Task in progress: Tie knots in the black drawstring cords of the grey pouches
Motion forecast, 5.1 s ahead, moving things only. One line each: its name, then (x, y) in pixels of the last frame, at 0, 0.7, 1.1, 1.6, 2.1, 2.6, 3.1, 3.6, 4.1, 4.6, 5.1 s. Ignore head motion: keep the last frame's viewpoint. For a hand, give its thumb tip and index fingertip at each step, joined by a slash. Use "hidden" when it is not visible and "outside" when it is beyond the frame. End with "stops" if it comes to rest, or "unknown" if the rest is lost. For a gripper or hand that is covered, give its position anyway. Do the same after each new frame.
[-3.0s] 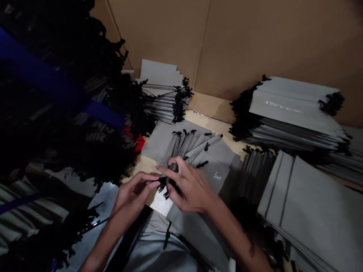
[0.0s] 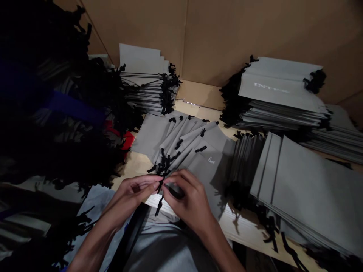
left hand: (161, 183)/(162, 178) (162, 186)/(162, 186) (162, 191)/(163, 188) (162, 195)/(164, 194) (160, 194)/(162, 193) (162, 196)/(163, 201) (152, 195)/(156, 196) (161, 197)/(166, 195) (159, 191)/(163, 193) (159, 197)/(163, 197) (157, 202)/(154, 204)
right hand: (165, 186)/(162, 183) (166, 189)/(164, 188) (168, 195)/(164, 192) (172, 194)/(164, 193) (170, 195)/(163, 193) (169, 195)/(163, 194) (182, 187)/(175, 189) (171, 196)/(166, 194) (172, 195)/(169, 195) (170, 199)/(165, 197) (168, 204)/(160, 201)

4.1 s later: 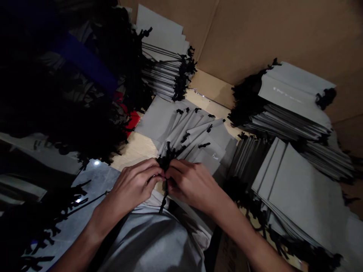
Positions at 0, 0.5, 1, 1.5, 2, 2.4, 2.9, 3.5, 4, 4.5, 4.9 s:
left hand: (160, 174)/(163, 177) (159, 180)/(164, 180) (158, 184)/(155, 185) (158, 183)/(159, 183) (162, 183)/(161, 182) (158, 189)/(155, 188) (161, 187)/(157, 185) (167, 184)/(164, 175) (164, 178)/(162, 178) (155, 179)/(159, 177) (152, 180)/(157, 181)
right hand: (172, 180)/(170, 179) (171, 182)/(166, 180) (169, 186)/(162, 183) (167, 183)/(160, 179) (174, 185)/(165, 184) (175, 186)/(164, 188) (170, 185)/(164, 184) (169, 181)/(166, 180) (174, 181)/(159, 171) (161, 178)/(158, 175) (163, 176)/(163, 179)

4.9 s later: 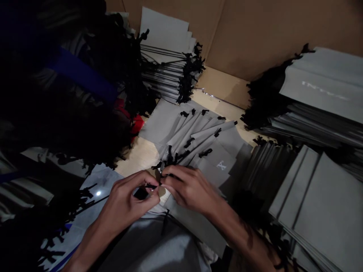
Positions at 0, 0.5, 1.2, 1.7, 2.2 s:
fanned bunch of grey drawstring pouches: (196, 159) (196, 160) (196, 160) (193, 162) (192, 173)
left hand: (153, 188)/(157, 190) (157, 188)/(160, 181) (156, 193)/(155, 199) (133, 185)/(137, 177) (139, 186)/(146, 180)
right hand: (164, 184)/(165, 186) (164, 183)/(164, 185) (162, 185)/(165, 189) (161, 188)/(154, 183) (196, 213)/(184, 206)

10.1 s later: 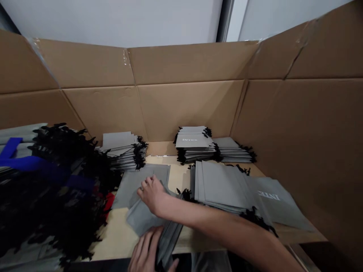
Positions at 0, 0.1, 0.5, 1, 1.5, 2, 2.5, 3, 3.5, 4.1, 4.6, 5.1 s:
fanned bunch of grey drawstring pouches: (156, 219) (154, 218) (161, 207) (158, 208) (157, 207) (157, 206) (158, 205) (158, 205) (160, 203) (159, 205) stops
left hand: (167, 252)/(161, 229) (165, 250)/(161, 232) (162, 246)/(160, 223) (147, 253)/(146, 240) (150, 241)/(152, 238) (154, 244)/(154, 239) (153, 246)/(156, 241) (154, 246)/(155, 246) (158, 245)/(159, 243) (158, 242)/(159, 239) (161, 246)/(159, 244) (157, 245)/(159, 248)

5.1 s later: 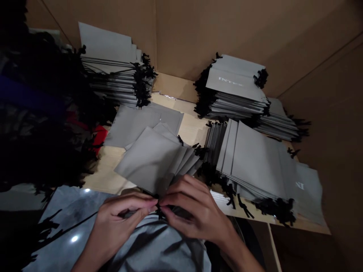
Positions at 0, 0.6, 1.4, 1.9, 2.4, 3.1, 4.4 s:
fanned bunch of grey drawstring pouches: (157, 162) (156, 160) (156, 161) (154, 162) (150, 166) (149, 165) (150, 159)
left hand: (152, 202)/(155, 206) (149, 200)/(151, 211) (152, 206)/(155, 206) (150, 206)/(157, 207) (148, 208)/(155, 205) (156, 201)/(156, 198) (157, 188)/(157, 187)
right hand: (165, 206)/(161, 205) (161, 206)/(158, 202) (167, 206)/(161, 205) (168, 209)/(160, 205) (164, 209)/(156, 207) (162, 199)/(154, 198) (162, 187)/(152, 187)

